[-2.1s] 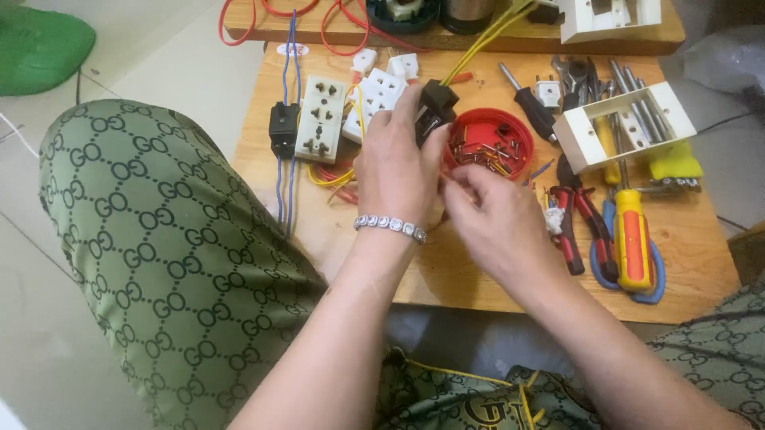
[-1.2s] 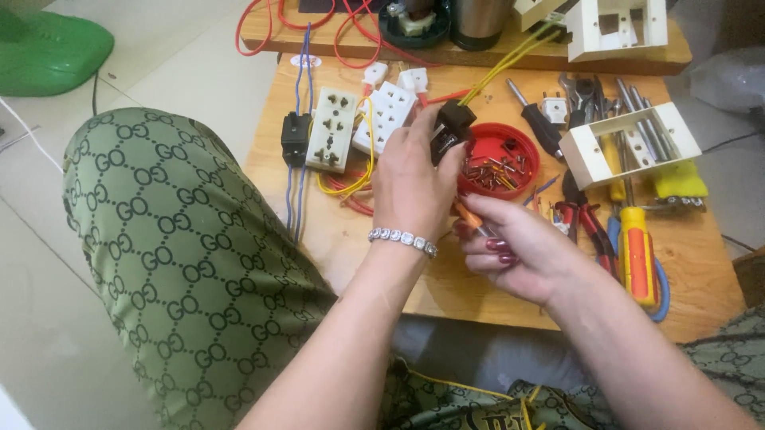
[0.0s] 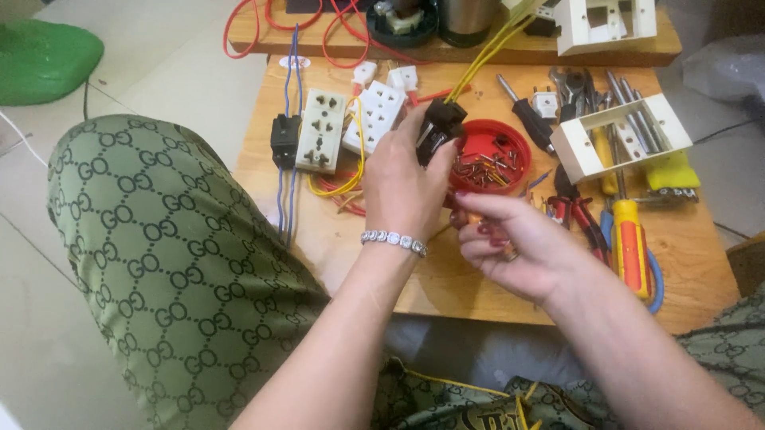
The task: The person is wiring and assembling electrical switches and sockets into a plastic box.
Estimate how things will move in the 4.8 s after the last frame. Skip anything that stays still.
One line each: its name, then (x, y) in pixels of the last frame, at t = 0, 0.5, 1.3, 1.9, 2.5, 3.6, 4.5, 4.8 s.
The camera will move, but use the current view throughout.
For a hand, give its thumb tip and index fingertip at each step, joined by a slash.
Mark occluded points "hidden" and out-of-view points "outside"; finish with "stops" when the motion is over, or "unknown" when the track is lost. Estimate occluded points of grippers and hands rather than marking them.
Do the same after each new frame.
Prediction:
black circuit breaker with yellow wires: (440, 128) (443, 126) (446, 120) (448, 125) (443, 127) (441, 125) (411, 110) (416, 107)
small orange screwdriver: (476, 220) (473, 215) (481, 212) (481, 208) (481, 217) (481, 211) (484, 172) (493, 166)
left hand: (455, 142)/(425, 109) (456, 142)/(425, 107) (463, 135)/(430, 99) (468, 138)/(436, 104) (465, 137)/(430, 106) (455, 137)/(424, 109) (389, 87)/(399, 113) (397, 88)/(413, 114)
right hand: (464, 203)/(453, 198) (464, 195)/(458, 199) (470, 188)/(453, 194) (471, 191)/(477, 200) (466, 199)/(446, 196) (465, 193)/(454, 193) (441, 187)/(444, 176) (454, 184)/(451, 177)

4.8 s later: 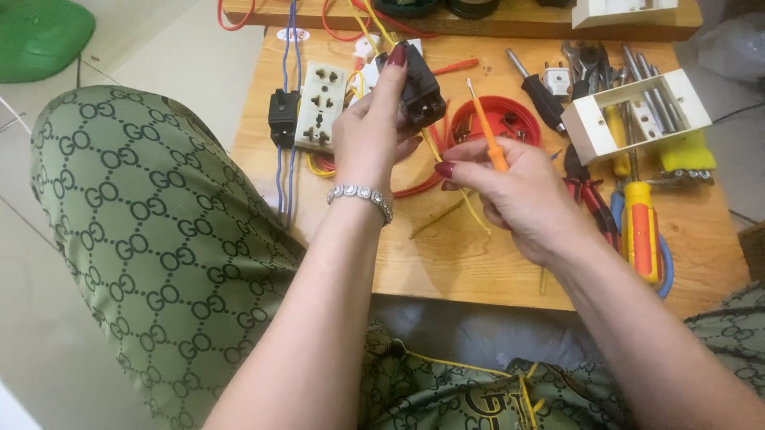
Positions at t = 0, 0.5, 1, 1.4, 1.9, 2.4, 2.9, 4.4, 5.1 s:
black circuit breaker with yellow wires: (415, 87) (388, 96) (381, 107) (392, 108) (412, 106) (423, 110) (435, 105) (425, 106) (422, 105)
small orange screwdriver: (495, 149) (527, 143) (482, 195) (505, 175) (459, 163) (459, 166) (478, 178) (461, 166) (468, 172)
short yellow wire: (442, 214) (442, 214) (467, 234) (477, 228) stops
left hand: (394, 66)/(412, 95) (365, 67)/(394, 86) (373, 80)/(375, 95) (380, 85)/(382, 101) (416, 86)/(394, 103) (436, 99)/(405, 105) (458, 118)/(424, 97) (448, 116)/(408, 99) (444, 114)/(405, 99)
right hand: (454, 168)/(452, 161) (498, 160)/(489, 156) (454, 231)/(482, 198) (476, 195)/(489, 179) (482, 176)/(464, 154) (482, 179)/(462, 158) (487, 172)/(485, 178) (481, 176)/(461, 170) (485, 171)/(463, 183)

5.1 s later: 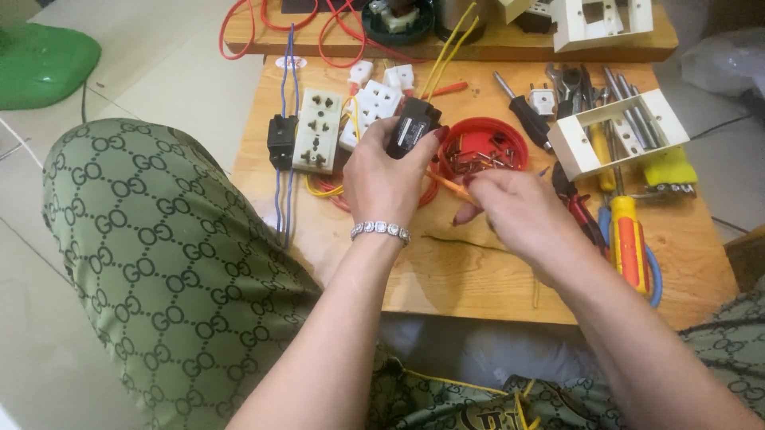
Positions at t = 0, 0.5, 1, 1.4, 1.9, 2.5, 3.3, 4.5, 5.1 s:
black circuit breaker with yellow wires: (412, 127) (411, 129) (412, 128) (414, 128) (414, 128) (414, 127) (384, 125) (396, 133) (403, 135)
small orange screwdriver: (458, 190) (451, 185) (463, 189) (464, 190) (448, 183) (465, 192) (477, 207) (485, 167) (485, 171)
short yellow wire: (471, 244) (471, 244) (471, 244) (471, 244) (471, 244) (471, 244) (449, 240) (456, 198) (460, 208)
left hand: (433, 136)/(396, 121) (431, 139)/(394, 122) (431, 141)/(394, 123) (431, 137)/(394, 120) (433, 138)/(398, 120) (434, 138)/(399, 120) (363, 95)/(386, 116) (369, 104)/(397, 127) (378, 105)/(400, 128)
right hand: (474, 189)/(453, 200) (460, 198)/(449, 185) (461, 200)/(445, 180) (459, 203)/(451, 182) (467, 188)/(457, 186) (456, 198)/(454, 181) (456, 238)/(463, 225) (449, 189)/(453, 182) (451, 198)/(457, 192)

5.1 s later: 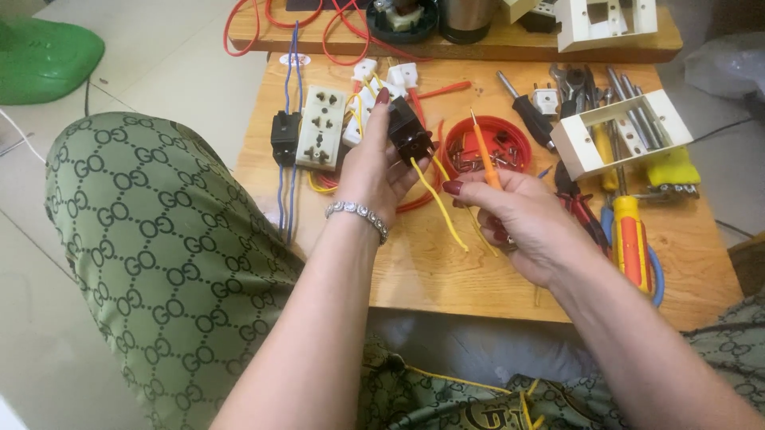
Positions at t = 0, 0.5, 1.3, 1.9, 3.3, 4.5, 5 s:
black circuit breaker with yellow wires: (406, 129) (418, 126) (429, 123) stops
small orange screwdriver: (489, 166) (492, 166) (491, 168) (490, 176) (483, 182) (469, 180) (470, 181)
short yellow wire: (464, 203) (467, 206) (460, 207) (457, 211) (451, 211) (429, 213) (437, 211)
left hand: (383, 98)/(404, 122) (409, 93)/(409, 121) (418, 97)/(419, 112) (425, 94)/(425, 110) (428, 95)/(438, 120) (406, 101)/(433, 115) (403, 109)/(429, 120)
right hand: (455, 193)/(460, 187) (454, 189)/(460, 183) (455, 194)/(463, 186) (451, 197)/(460, 192) (448, 193)/(454, 189) (434, 193)/(440, 190) (437, 192)/(443, 193)

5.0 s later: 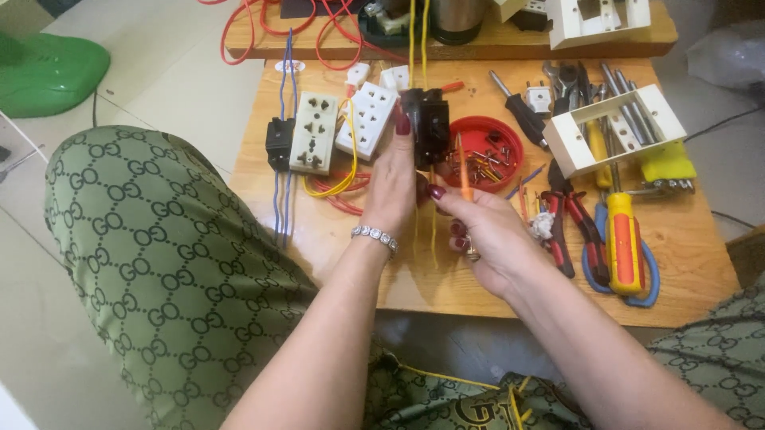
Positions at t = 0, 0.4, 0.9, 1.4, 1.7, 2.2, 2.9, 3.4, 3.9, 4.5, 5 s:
black circuit breaker with yellow wires: (427, 125) (425, 116) (429, 125) (443, 143) (442, 148) (440, 149) (441, 142) (421, 139) (427, 153) (433, 159) (435, 161)
small orange screwdriver: (465, 184) (469, 178) (468, 183) (466, 202) (462, 200) (470, 196) (473, 192) (470, 175) (476, 184) (472, 187) (472, 189)
short yellow wire: (433, 215) (436, 207) (436, 210) (430, 228) (425, 232) (432, 228) (433, 225) (414, 221) (408, 228) stops
left hand: (395, 115)/(424, 124) (420, 99)/(431, 106) (413, 120)/(408, 105) (444, 142)/(432, 120) (443, 143)/(426, 121) (447, 184)/(432, 132) (436, 187)/(431, 118) (416, 182)/(415, 111) (420, 195)/(431, 129) (417, 196)/(433, 134) (414, 199)/(431, 137)
right hand: (432, 196)/(439, 196) (435, 188)/(438, 189) (441, 196)/(440, 193) (444, 205)/(440, 211) (443, 209)/(440, 215) (440, 205)/(447, 216) (440, 199)/(450, 206) (454, 190)/(456, 200) (491, 196)/(481, 186) stops

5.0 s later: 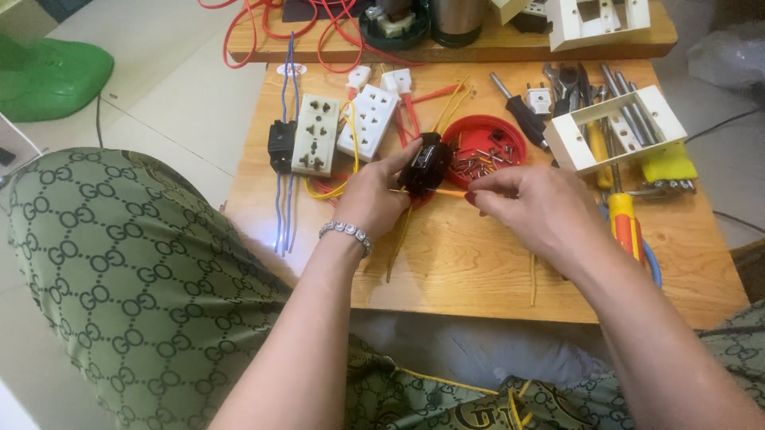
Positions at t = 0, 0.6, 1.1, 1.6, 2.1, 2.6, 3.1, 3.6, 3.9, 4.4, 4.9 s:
right hand: (476, 200)/(473, 192) (481, 202)/(474, 204) (487, 196)/(485, 209) (485, 191)/(488, 204) (490, 200)/(486, 216) (496, 203)/(494, 201) (495, 200)/(488, 198) (488, 209)/(483, 203) (493, 212)/(477, 222) (497, 210)/(490, 228) (488, 207)/(473, 212)

